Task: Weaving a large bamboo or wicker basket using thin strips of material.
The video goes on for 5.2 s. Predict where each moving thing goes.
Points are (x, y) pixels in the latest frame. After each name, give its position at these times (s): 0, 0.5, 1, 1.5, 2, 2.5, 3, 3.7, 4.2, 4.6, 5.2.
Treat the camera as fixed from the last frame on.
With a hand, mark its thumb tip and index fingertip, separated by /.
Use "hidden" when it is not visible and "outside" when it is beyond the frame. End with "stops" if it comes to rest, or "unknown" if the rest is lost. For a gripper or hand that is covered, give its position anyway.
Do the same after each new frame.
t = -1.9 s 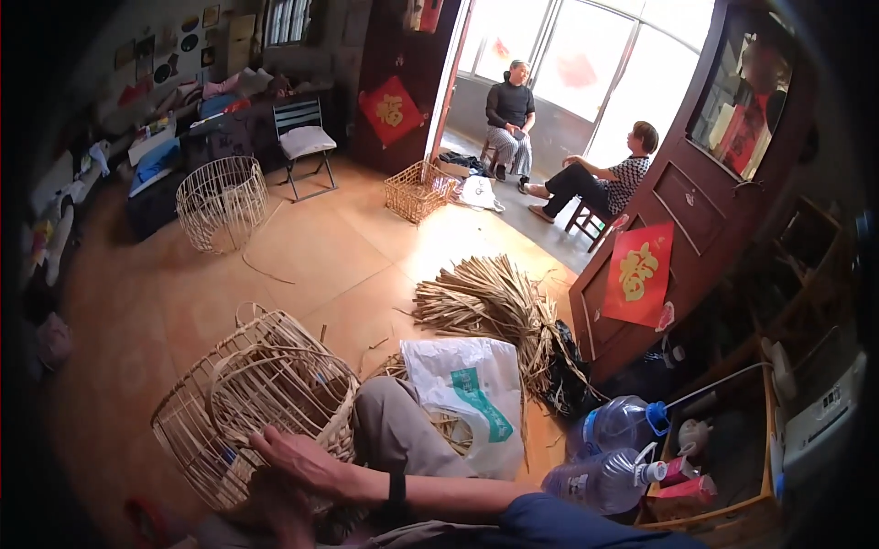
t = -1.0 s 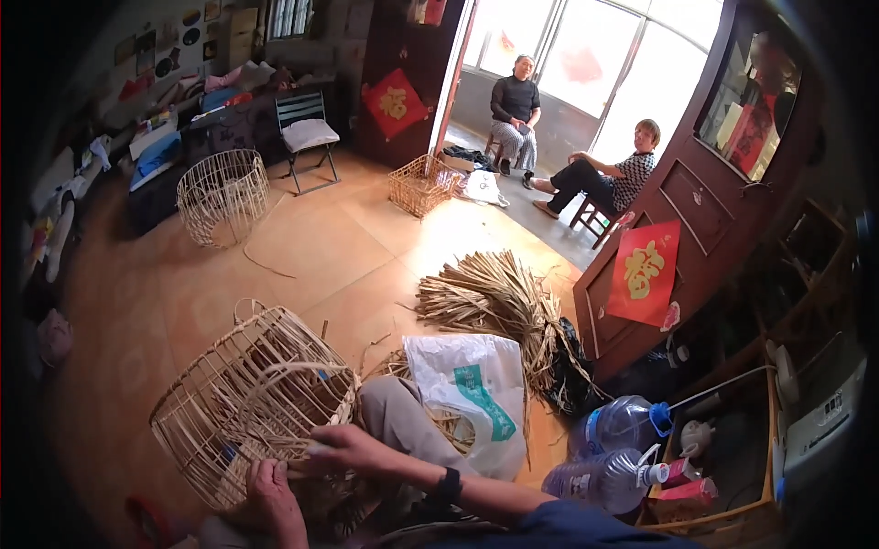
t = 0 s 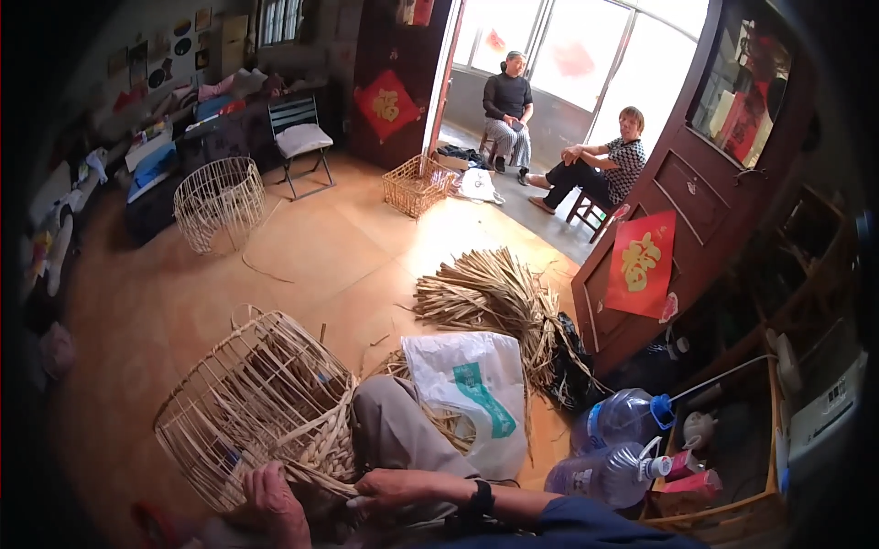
partly woven wicker basket: (257, 412) (254, 416) (256, 416) (250, 421) (248, 432) (251, 443) (249, 444) (250, 434) (254, 417) stops
bunch of straw weaving strips: (319, 476) (351, 444) (352, 434) (335, 443) (337, 433) (332, 464) (319, 424) (258, 370) (262, 377) (303, 432) (304, 408)
left hand: (274, 479)/(275, 469) (277, 473)/(277, 466) (274, 471)/(272, 463) (267, 476)/(268, 468) (284, 466)/(282, 454) (296, 473)/(289, 453) (301, 468)/(290, 456) (327, 468)/(293, 449) (324, 474)/(303, 469) (322, 479)/(298, 468) (295, 450)/(290, 473)
right hand: (355, 508)/(369, 504) (401, 416)/(391, 422) (423, 388)/(401, 386) (419, 409)/(433, 417) (320, 478)/(316, 468) (378, 480)/(390, 473) (365, 446)/(366, 445) (260, 419)/(262, 414) (267, 431)/(258, 410) (326, 441)/(326, 436) (320, 413)/(312, 402)

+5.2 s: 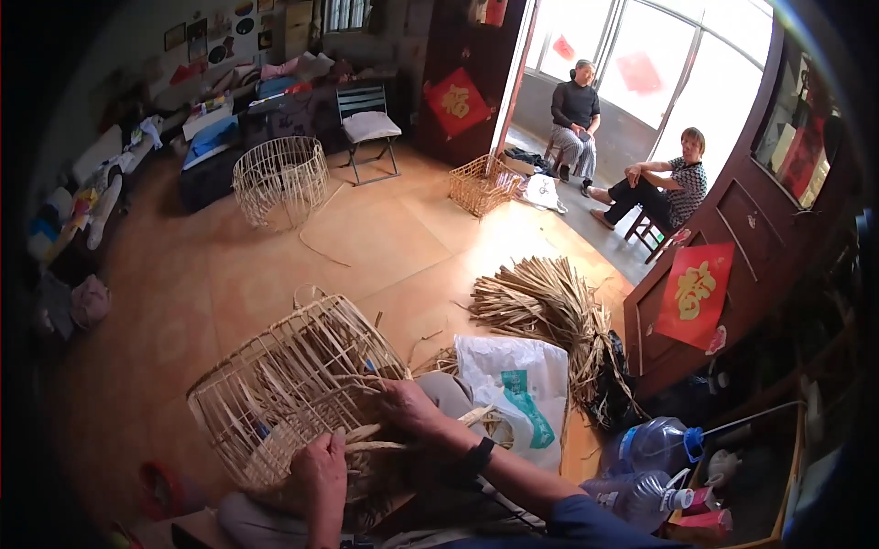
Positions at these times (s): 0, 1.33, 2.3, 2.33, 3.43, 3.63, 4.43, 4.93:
bunch of straw weaving strips: (357, 391) (355, 455) (382, 429) (390, 423) (309, 393) (316, 420) (311, 421) (326, 438)
left hand: (341, 432)/(331, 454) (307, 486)/(305, 465) (308, 475)/(302, 465) (308, 473)/(303, 464) (319, 468)/(310, 465) (320, 469)/(310, 461) (315, 458)/(312, 474) (315, 457)/(312, 469)
right hand: (372, 398)/(366, 386) (378, 476)/(378, 462) (380, 458)/(366, 464) (365, 469)/(353, 469) (294, 440)/(296, 439) (296, 447)/(297, 445) (338, 433)/(338, 418) (355, 444)/(351, 439)

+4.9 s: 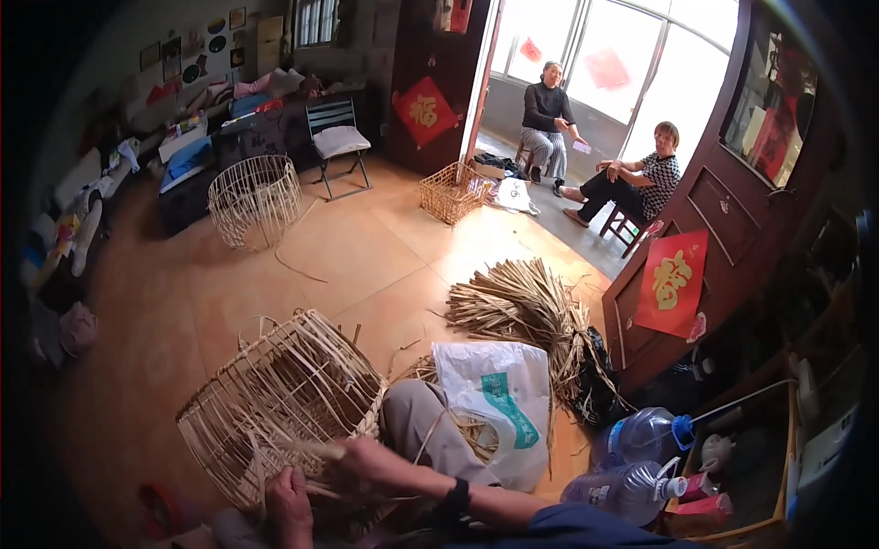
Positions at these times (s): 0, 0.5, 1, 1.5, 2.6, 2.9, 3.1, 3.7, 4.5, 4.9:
partly woven wicker basket: (282, 412) (283, 406) (280, 425) (270, 437) stops
bunch of straw weaving strips: (305, 453) (320, 473) (347, 456) (365, 447) (347, 477) (346, 472) (349, 464) (315, 403) (279, 428) (327, 433)
left hand: (297, 472)/(296, 485) (280, 470)/(277, 461) (287, 478)/(280, 460) (295, 482)/(299, 461) (300, 475)/(302, 460) (303, 475)/(304, 460) (318, 484)/(313, 467) (318, 478)/(308, 470) (341, 480)/(324, 462) (338, 484)/(315, 460)
right hand: (333, 457)/(329, 453) (349, 491)/(358, 487) (404, 456)/(408, 461) (475, 372)/(462, 365) (384, 496)/(384, 482) (376, 483)/(388, 476) (379, 464)/(396, 457) (303, 458)/(307, 449) (303, 438)/(297, 432) (354, 436)/(356, 423)

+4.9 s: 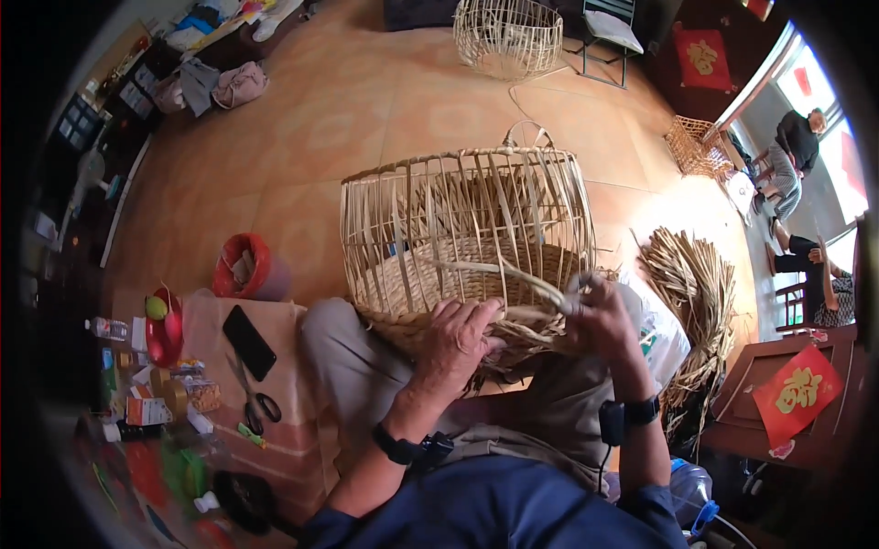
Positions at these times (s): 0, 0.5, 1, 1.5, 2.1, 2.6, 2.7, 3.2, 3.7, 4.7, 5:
partly woven wicker basket: (467, 258) (478, 248) (478, 247) (482, 250) (468, 257) (470, 258) (464, 256) (469, 259) (474, 248) (484, 235) (484, 238)
bunch of straw weaving strips: (529, 285) (512, 285) (556, 324) (548, 341) (568, 304) (535, 203) (525, 206) (508, 255) (522, 298) (526, 276) (497, 304)
left hand: (495, 340)/(498, 305) (489, 321)/(507, 303) (476, 315)/(495, 299) (495, 332)/(507, 315) (502, 318)/(500, 311) (497, 331)/(502, 287) (498, 325)/(500, 295) (512, 337)/(513, 312) (500, 335)/(506, 307) (486, 305)/(480, 307) (468, 313)/(465, 311)
right hand: (556, 306)/(564, 294) (544, 305)/(549, 315) (622, 325)/(601, 321) (563, 373)/(555, 373) (540, 324)/(541, 314) (507, 257)/(509, 255) (511, 260)/(520, 262) (522, 283)/(521, 265) (548, 320)/(559, 305) (561, 277)/(558, 283) (513, 322)/(516, 325)

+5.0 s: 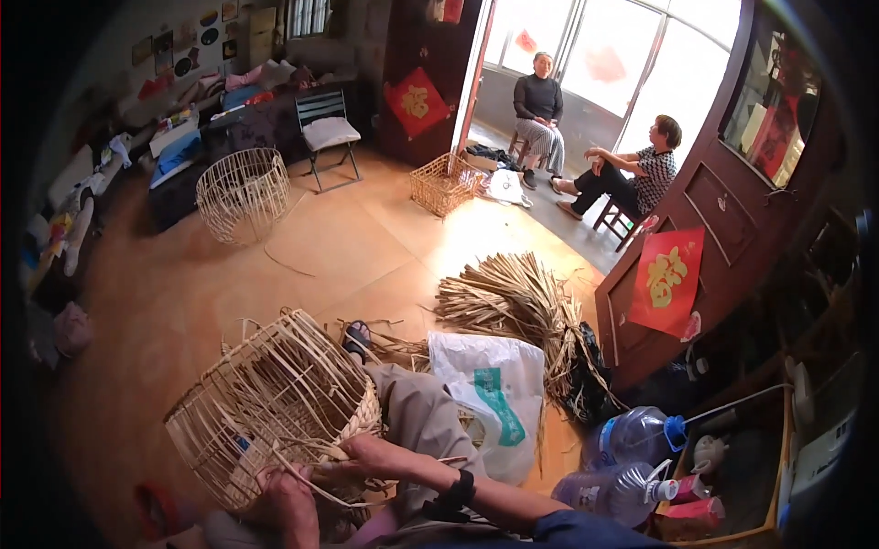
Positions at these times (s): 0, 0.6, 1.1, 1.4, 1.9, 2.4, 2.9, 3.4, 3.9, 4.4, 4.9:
partly woven wicker basket: (275, 412) (283, 399) (274, 419) (267, 424) (264, 430) (265, 434) (269, 430) (267, 422) (268, 428) (269, 437) (265, 443)
bunch of straw weaving strips: (313, 456) (311, 438) (362, 432) (359, 448) (349, 464) (313, 432) (290, 465) (334, 431) (318, 441) (335, 487) (333, 482)
left hand: (304, 473)/(299, 472) (296, 475)/(296, 463) (306, 472)/(307, 463) (307, 465)/(310, 455) (325, 481)/(318, 457) (328, 466)/(307, 451) (345, 473)/(321, 457) (349, 475)/(327, 461) (338, 491)/(318, 477) (310, 500)/(290, 480) (292, 494)/(293, 471)
right hand: (331, 462)/(342, 460) (333, 447)/(350, 461) (453, 373)/(441, 368) (446, 405)/(451, 411) (351, 475)/(360, 476) (304, 430)/(315, 434) (302, 439)/(302, 434) (363, 436)/(360, 423) (337, 455)/(347, 449) (325, 422)/(322, 432) (359, 503)/(358, 486)

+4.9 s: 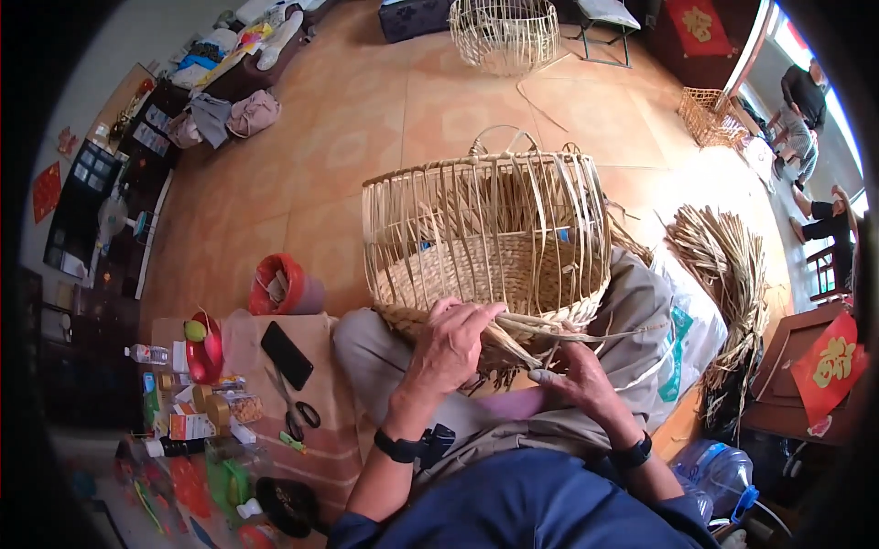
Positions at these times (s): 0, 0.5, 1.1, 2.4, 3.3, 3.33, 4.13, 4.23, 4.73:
partly woven wicker basket: (486, 261) (482, 260) (484, 260) (493, 241) (490, 259) stops
bunch of straw weaving strips: (529, 336) (553, 335) (554, 263) (481, 292) (449, 280) (449, 279) (580, 309) (581, 316) (550, 323)
left hand: (478, 328)/(500, 305) (495, 333)/(499, 310) (512, 342)/(493, 291) (458, 315)/(458, 293) (351, 276)/(364, 277) (349, 279)/(364, 281) (500, 317)/(495, 318) (499, 316)/(495, 319) (505, 316)/(499, 312)
right hand: (536, 371)/(543, 353) (645, 346)/(613, 364) (505, 253)/(506, 257) (519, 306)/(523, 275) (560, 255)/(545, 280) (558, 259)/(546, 282) (662, 309)/(658, 310) (658, 316)/(653, 324) (597, 334)/(603, 333)

